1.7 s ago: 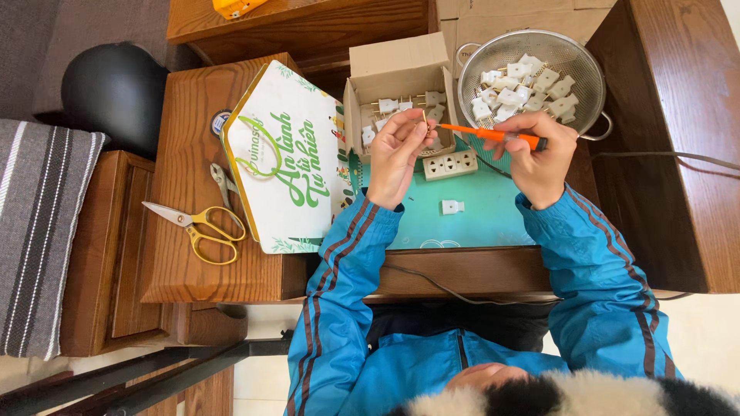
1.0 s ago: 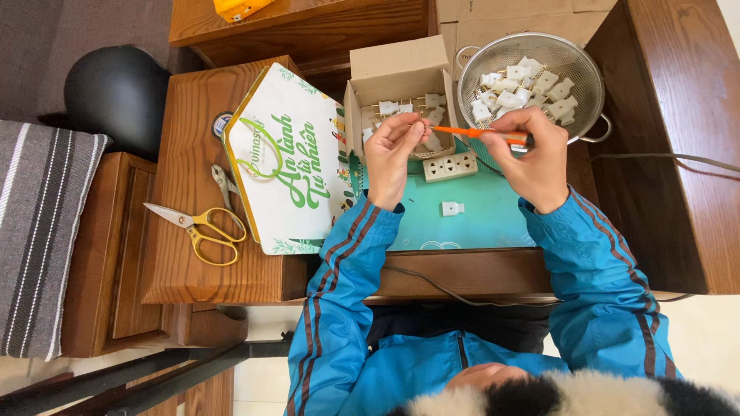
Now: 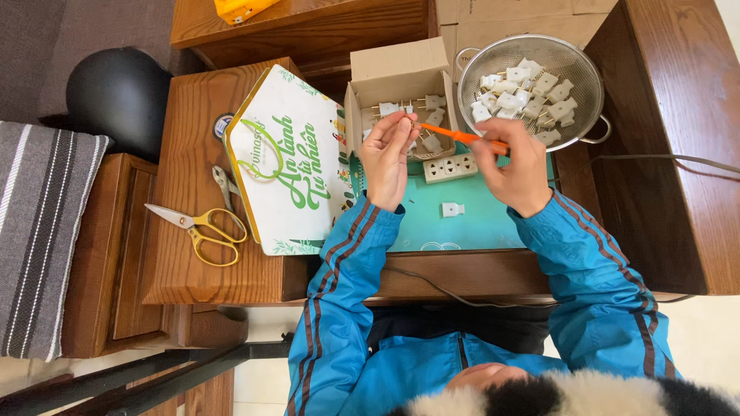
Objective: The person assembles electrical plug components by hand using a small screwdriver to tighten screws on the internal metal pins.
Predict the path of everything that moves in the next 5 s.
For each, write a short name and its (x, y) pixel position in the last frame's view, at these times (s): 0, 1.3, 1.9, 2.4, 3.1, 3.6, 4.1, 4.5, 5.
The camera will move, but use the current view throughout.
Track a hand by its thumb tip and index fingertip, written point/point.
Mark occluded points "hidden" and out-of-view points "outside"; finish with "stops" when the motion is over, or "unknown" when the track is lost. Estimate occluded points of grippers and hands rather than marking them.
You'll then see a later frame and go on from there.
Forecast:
orange screwdriver: (465, 138) (472, 149) (468, 149) (467, 152) (467, 154) (470, 148) (477, 148) (487, 169) (478, 184)
small brass plug pin: (409, 118) (452, 136) (451, 138) (455, 140) (455, 140) (456, 140) (452, 139) (460, 157) (468, 178)
left hand: (406, 123)/(404, 112) (449, 142)/(449, 131) (447, 141)/(449, 131) (456, 145)/(456, 137) (453, 148)/(455, 141) (455, 145)/(454, 133) (453, 145)/(453, 135) (468, 181)/(473, 176) (460, 191)/(459, 190)
right hand: (479, 139)/(481, 128) (461, 145)/(457, 139) (462, 145)/(458, 140) (463, 155)/(464, 144) (469, 158)/(466, 146) (468, 153)/(464, 141) (470, 150)/(461, 141) (485, 176)/(490, 175) (486, 189)/(487, 178)

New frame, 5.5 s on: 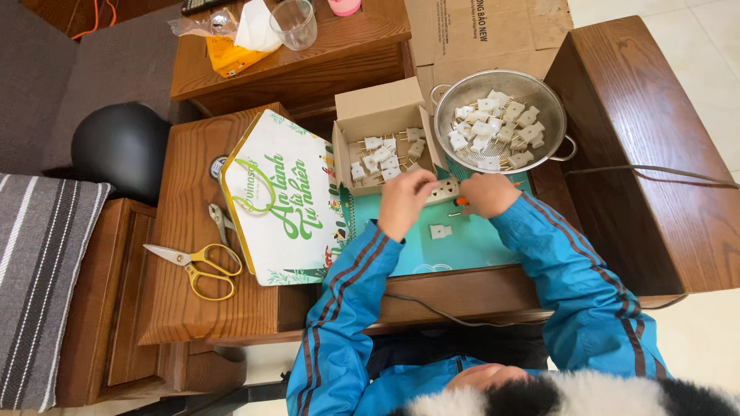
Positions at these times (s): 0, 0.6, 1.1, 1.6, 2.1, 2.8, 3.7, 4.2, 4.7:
orange screwdriver: (462, 201) (475, 151) (468, 149) (455, 155) (450, 157) stops
small brass plug pin: hidden (418, 156) (410, 153) (400, 152) (393, 152) (393, 153) (395, 156) (395, 155) (388, 154)
left hand: (438, 185)/(435, 182) (415, 166)/(414, 150) (404, 158)/(402, 148) (399, 157)/(396, 145) (393, 156)/(390, 144) (392, 156)/(389, 143) (390, 155)/(388, 147) (392, 155)/(389, 148) (378, 155)/(382, 147)
right hand: (466, 212)/(470, 201) (454, 154)/(469, 163) (467, 149)/(464, 141) (456, 160)/(456, 147) (455, 159)/(454, 150) (455, 161)/(451, 157) (457, 162)/(453, 158) (451, 162)/(446, 157) (456, 158)/(451, 151)

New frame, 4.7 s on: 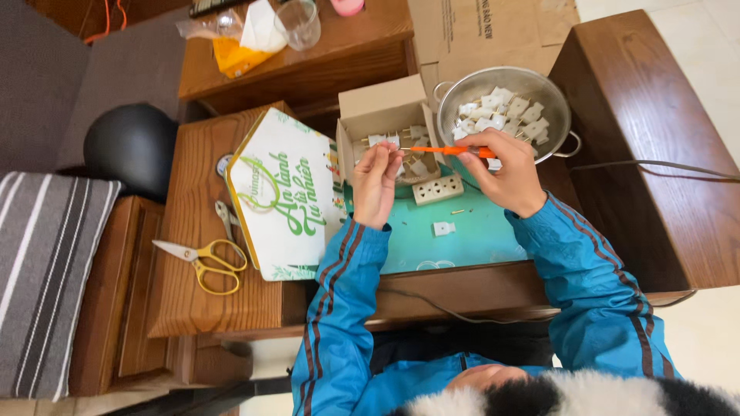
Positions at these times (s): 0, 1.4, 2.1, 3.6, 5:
orange screwdriver: (453, 150) (444, 159) (439, 158) (466, 167) (464, 178)
small brass plug pin: (393, 148) (396, 151) (395, 149) (402, 148) (430, 167)
left hand: (383, 149)/(387, 141) (395, 150)/(393, 142) (394, 148)/(392, 140) (400, 150)/(400, 142) (430, 161)/(431, 152)
right hand: (461, 151)/(456, 144) (447, 161)/(444, 153) (474, 154)/(460, 149) (468, 156)/(472, 160) (438, 170)/(433, 169)

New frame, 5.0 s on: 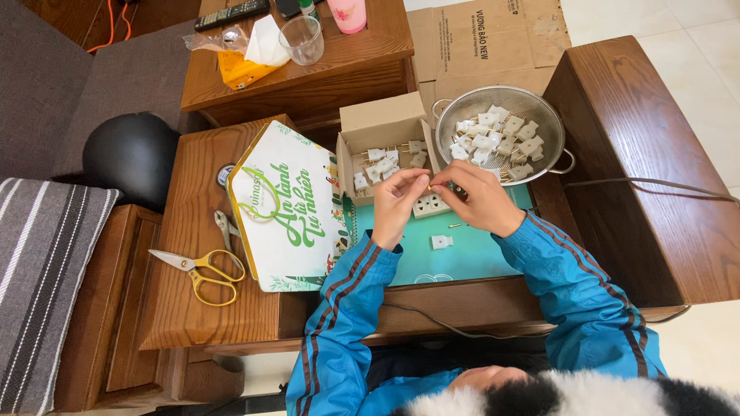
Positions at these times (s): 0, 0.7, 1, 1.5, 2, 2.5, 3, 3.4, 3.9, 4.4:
orange screwdriver: (461, 193) (471, 183) (469, 179) (461, 185) (456, 182) (455, 182) (462, 179) (461, 178) (514, 208) (533, 219)
small brass plug pin: (429, 181) (434, 179) (436, 184) (432, 178) (435, 178) (434, 180) (437, 185) (435, 178) (417, 169) (407, 161)
left hand: (429, 176)/(430, 168) (434, 181)/(434, 172) (433, 184)/(437, 176) (428, 181)/(428, 170) (427, 180)/(433, 170) (436, 186)/(434, 173) (433, 186)/(439, 174) (433, 182)/(435, 174) (414, 174)/(415, 165) (408, 170)/(403, 156)
right hand: (437, 185)/(432, 184) (440, 177)/(439, 177) (442, 174)/(441, 175) (437, 179)/(437, 179) (439, 176)/(439, 177) (439, 178)/(438, 178) (442, 173)/(441, 176) (439, 178)/(440, 177) (442, 183)/(444, 176) (484, 220)/(487, 216)

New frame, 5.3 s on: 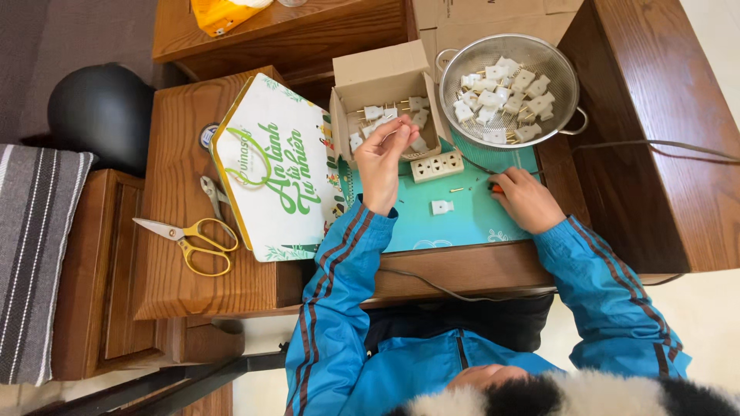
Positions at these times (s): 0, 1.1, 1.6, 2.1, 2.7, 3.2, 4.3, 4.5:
orange screwdriver: (497, 188) (536, 192) (536, 192) hidden hidden hidden hidden hidden
small brass plug pin: (408, 121) (409, 123) (399, 123) (393, 122) (403, 126) (407, 133) (405, 132) (417, 148)
grey electrical cord with stripped end: (620, 142) (618, 143) (618, 141) (601, 141) (589, 146) (597, 146) stops
left hand: (406, 128)/(405, 118) (407, 128)/(408, 119) (396, 127)/(398, 118) (389, 126)/(392, 118) (399, 133)/(401, 120) (408, 136)/(409, 128) (405, 137)/(412, 134) (416, 147)/(421, 138)
right hand: (494, 195)/(495, 181) (473, 163)/(472, 161) (475, 165)/(465, 158) (450, 134)/(448, 130) (432, 135)/(425, 134) (431, 138)/(420, 138) (428, 143)/(427, 146) (428, 150)/(427, 154)

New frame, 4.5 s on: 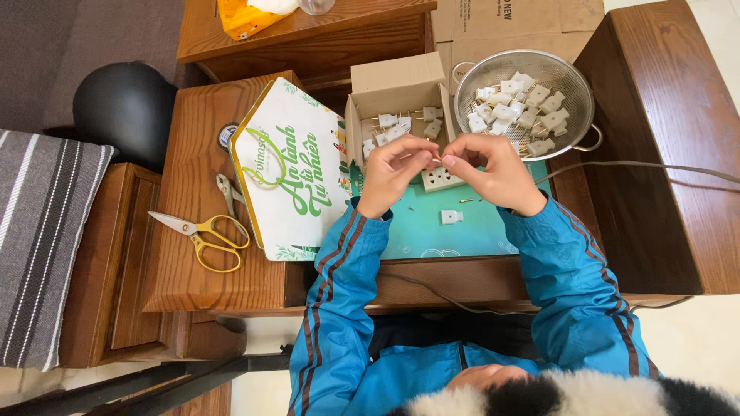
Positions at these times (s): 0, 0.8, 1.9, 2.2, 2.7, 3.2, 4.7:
small brass plug pin: (434, 155) (441, 173) (409, 138) (418, 143) (422, 143) stops
left hand: (432, 154)/(438, 145) (441, 172)/(444, 166) (412, 140)/(414, 129) (419, 145)/(421, 136) (421, 146)/(424, 133) (423, 146)/(426, 132) (429, 146)/(435, 138)
right hand: (444, 157)/(442, 161) (446, 173)/(446, 180) (448, 152)/(450, 146) (447, 150)/(446, 148) (447, 149)/(446, 149) (447, 147)/(446, 147) (444, 146)/(439, 142)

